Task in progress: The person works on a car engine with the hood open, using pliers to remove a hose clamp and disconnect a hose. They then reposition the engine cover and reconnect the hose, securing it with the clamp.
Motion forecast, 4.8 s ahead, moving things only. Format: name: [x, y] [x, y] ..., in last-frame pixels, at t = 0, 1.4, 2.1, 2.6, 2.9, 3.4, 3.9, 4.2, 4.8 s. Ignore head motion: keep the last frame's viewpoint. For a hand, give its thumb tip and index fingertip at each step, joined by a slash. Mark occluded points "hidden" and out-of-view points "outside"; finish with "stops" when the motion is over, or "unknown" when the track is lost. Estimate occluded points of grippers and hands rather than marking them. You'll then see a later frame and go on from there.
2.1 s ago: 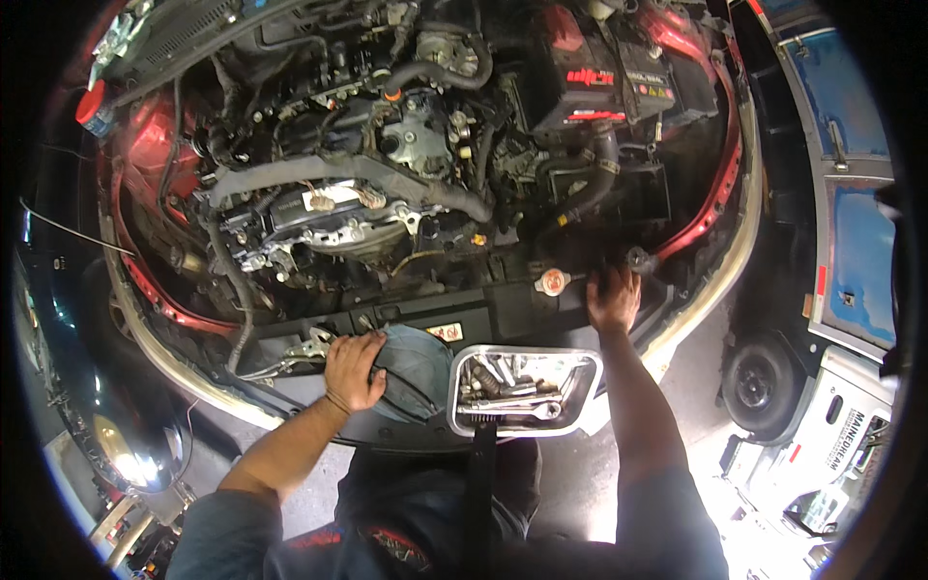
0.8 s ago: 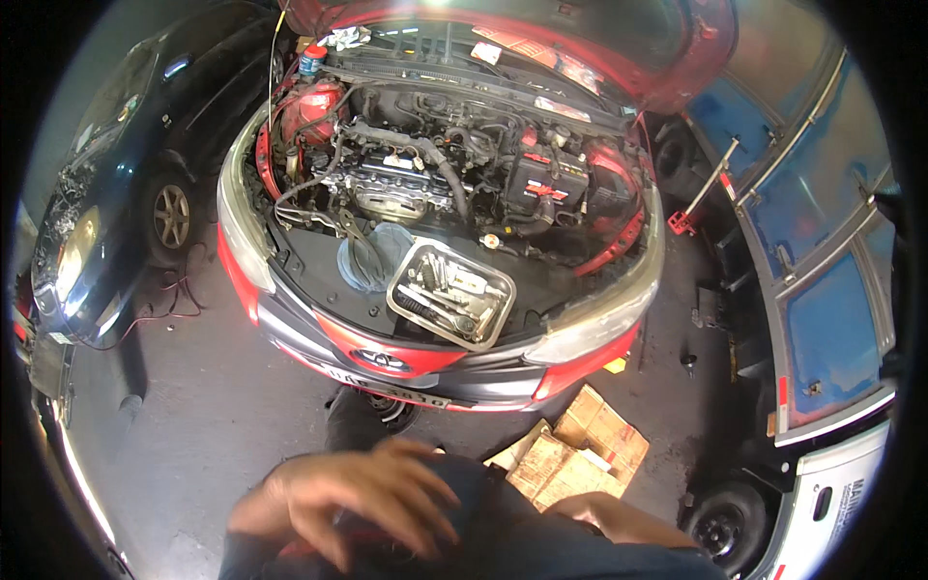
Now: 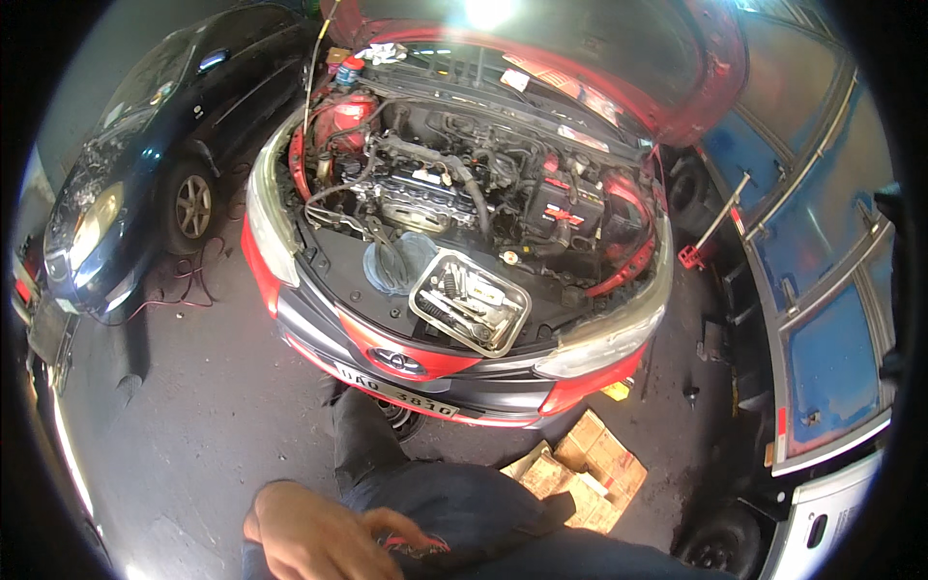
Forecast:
gray wiring harness: [447, 161] [447, 161] [441, 162] [476, 147] [465, 150] [451, 151] [451, 154] [458, 151] [460, 150]
left hand: outside [405, 300]/[402, 288] [453, 229]/[446, 226] [459, 211]/[454, 213] [447, 182]/[443, 186] [435, 147]/[425, 152] [435, 160]/[422, 158] [420, 204]/[409, 197] [385, 248]/[382, 245]
right hand: [525, 507]/[528, 505] [504, 317]/[503, 317] [471, 224]/[478, 210] [496, 194]/[498, 189] [494, 203]/[495, 197] [478, 199]/[478, 194] [478, 204]/[478, 192] [485, 207]/[486, 192] [488, 171]/[490, 159]

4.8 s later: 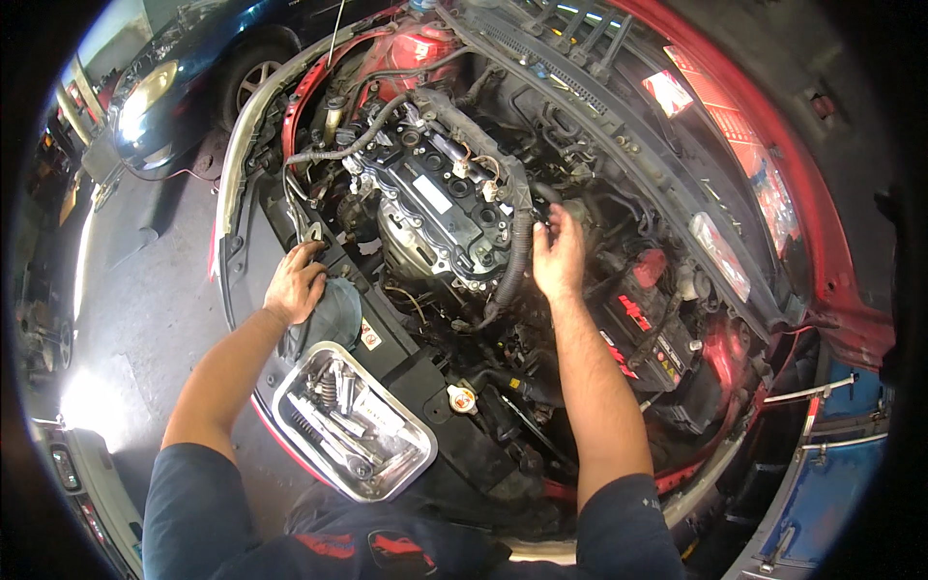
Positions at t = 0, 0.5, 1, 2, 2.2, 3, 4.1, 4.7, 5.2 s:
gray wiring harness: [509, 170] [509, 170] [509, 170] [517, 161] [522, 159] [496, 184] stops
right hand: [539, 227]/[556, 206] [542, 210]/[549, 193] [535, 203]/[540, 206] [507, 204]/[527, 167] [514, 202]/[530, 164] [542, 237]/[536, 214] [546, 265]/[548, 267] [573, 287]/[552, 283] [560, 272]/[549, 270]

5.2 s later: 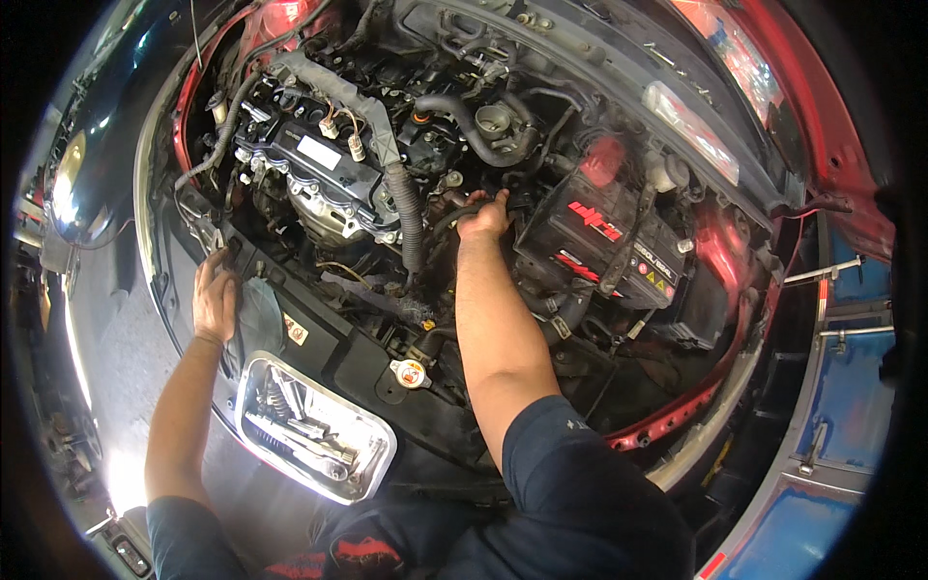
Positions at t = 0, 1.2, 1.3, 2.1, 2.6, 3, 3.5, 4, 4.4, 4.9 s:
bent metal bracket: [515, 202] [503, 193] [499, 197] [500, 207] [497, 186] [517, 171] [528, 167] [520, 170] [530, 167] [533, 167]
left hand: [228, 283]/[232, 277] [227, 282]/[231, 277] [227, 282]/[230, 277] [230, 282]/[234, 276] [231, 283]/[234, 277] [230, 283]/[232, 277] [229, 283]/[231, 278] [387, 275]/[391, 247] [509, 199]/[487, 191] [517, 195]/[502, 183]
right hand: [506, 190]/[494, 191] [477, 185]/[477, 195] [463, 197]/[469, 201] [486, 236]/[507, 225] [516, 214]/[517, 213] [542, 169]/[542, 166] [575, 167]/[554, 153] [563, 164]/[551, 163] [577, 157]/[559, 150] [565, 129]/[562, 131]

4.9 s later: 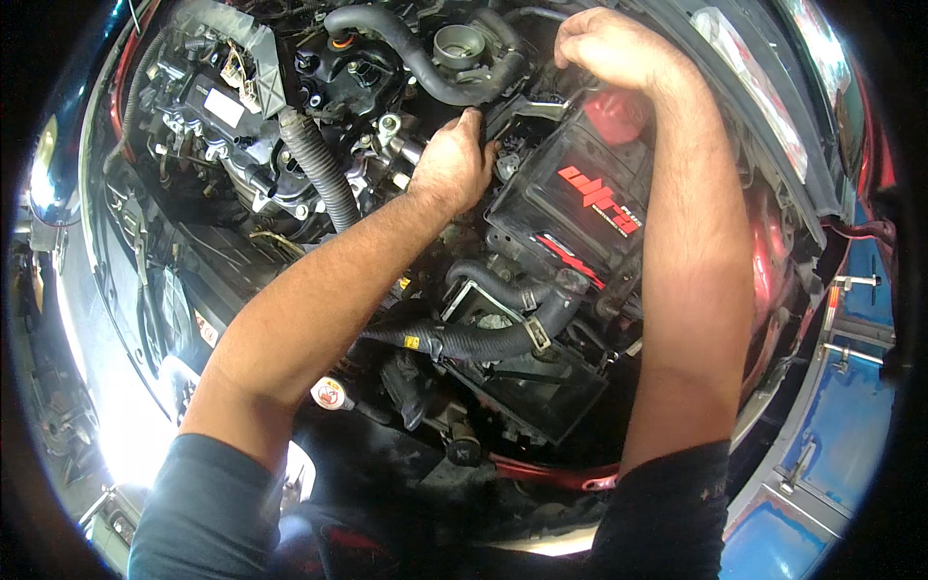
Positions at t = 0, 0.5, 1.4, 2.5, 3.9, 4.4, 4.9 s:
bent metal bracket: [519, 109] [518, 104] [512, 102] [537, 82] [539, 70] [542, 71] [540, 63]
left hand: [494, 146]/[474, 129] [486, 136]/[460, 125] [471, 139]/[446, 140] [515, 107]/[497, 108] [516, 110]/[472, 119] [502, 111]/[461, 119] [504, 112]/[463, 120]
right hand: [565, 57]/[562, 61] [565, 31]/[558, 27] [571, 24]/[573, 54] [551, 12]/[590, 46] [577, 10]/[611, 30] [595, 20]/[607, 35] [599, 27]/[600, 29]

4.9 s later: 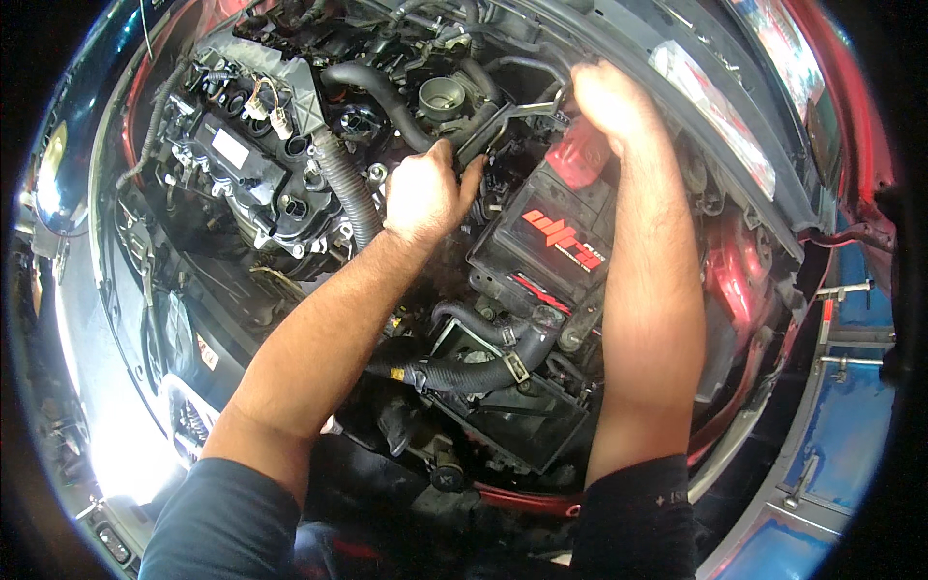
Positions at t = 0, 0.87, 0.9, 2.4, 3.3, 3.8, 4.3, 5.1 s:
bent metal bracket: [515, 112] [500, 113] [500, 113] [516, 125] [422, 80] [463, 83] [515, 127] [510, 142]
left hand: [482, 160]/[446, 168] [475, 165]/[441, 164] [474, 168]/[441, 165] [478, 180]/[453, 189] [405, 136]/[433, 172] [433, 166]/[427, 196] [469, 182]/[446, 193] [464, 197]/[445, 199]
right hand: [570, 73]/[572, 74] [568, 69]/[572, 64] [566, 73]/[571, 68] [563, 82]/[557, 86] [573, 62]/[568, 58] [566, 69]/[559, 76] [579, 70]/[561, 94] [585, 74]/[551, 109]

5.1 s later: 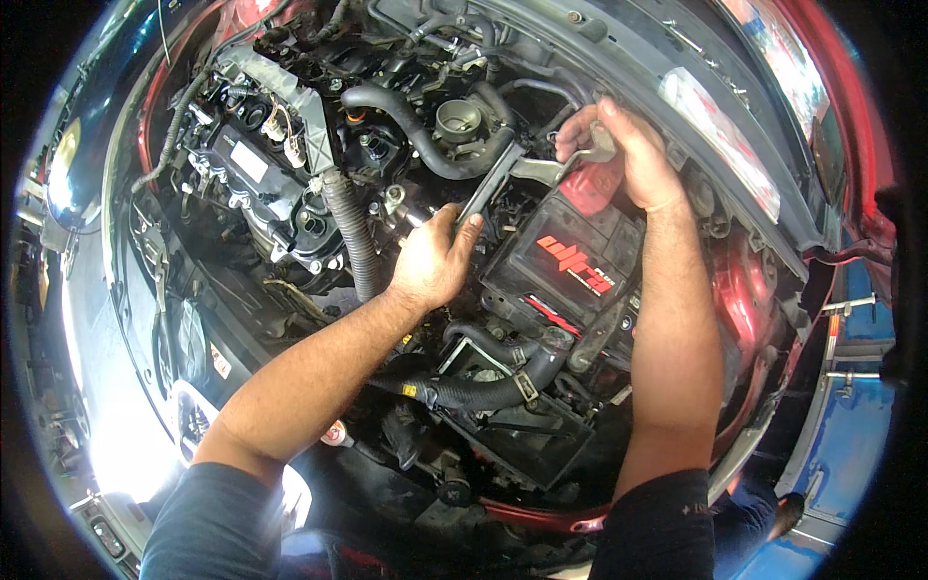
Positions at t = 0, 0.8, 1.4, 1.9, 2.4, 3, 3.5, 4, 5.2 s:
bent metal bracket: [525, 167] [525, 168] [525, 177] [505, 142] [499, 141] [529, 178] [524, 191] [506, 151] [511, 177]
left hand: [478, 219]/[459, 220] [490, 217]/[470, 225] [492, 210]/[477, 197] [477, 185]/[467, 198] [474, 185]/[465, 191] [492, 221]/[476, 204] [497, 235]/[477, 229] [480, 197]/[466, 212] [466, 203]/[448, 204]
right hand: [598, 102]/[565, 135] [568, 139]/[570, 140] [580, 107]/[575, 137] [601, 91]/[566, 89] [596, 89]/[562, 91] [584, 96]/[563, 103] [585, 97]/[563, 113] [591, 90]/[569, 111] [589, 107]/[568, 122]

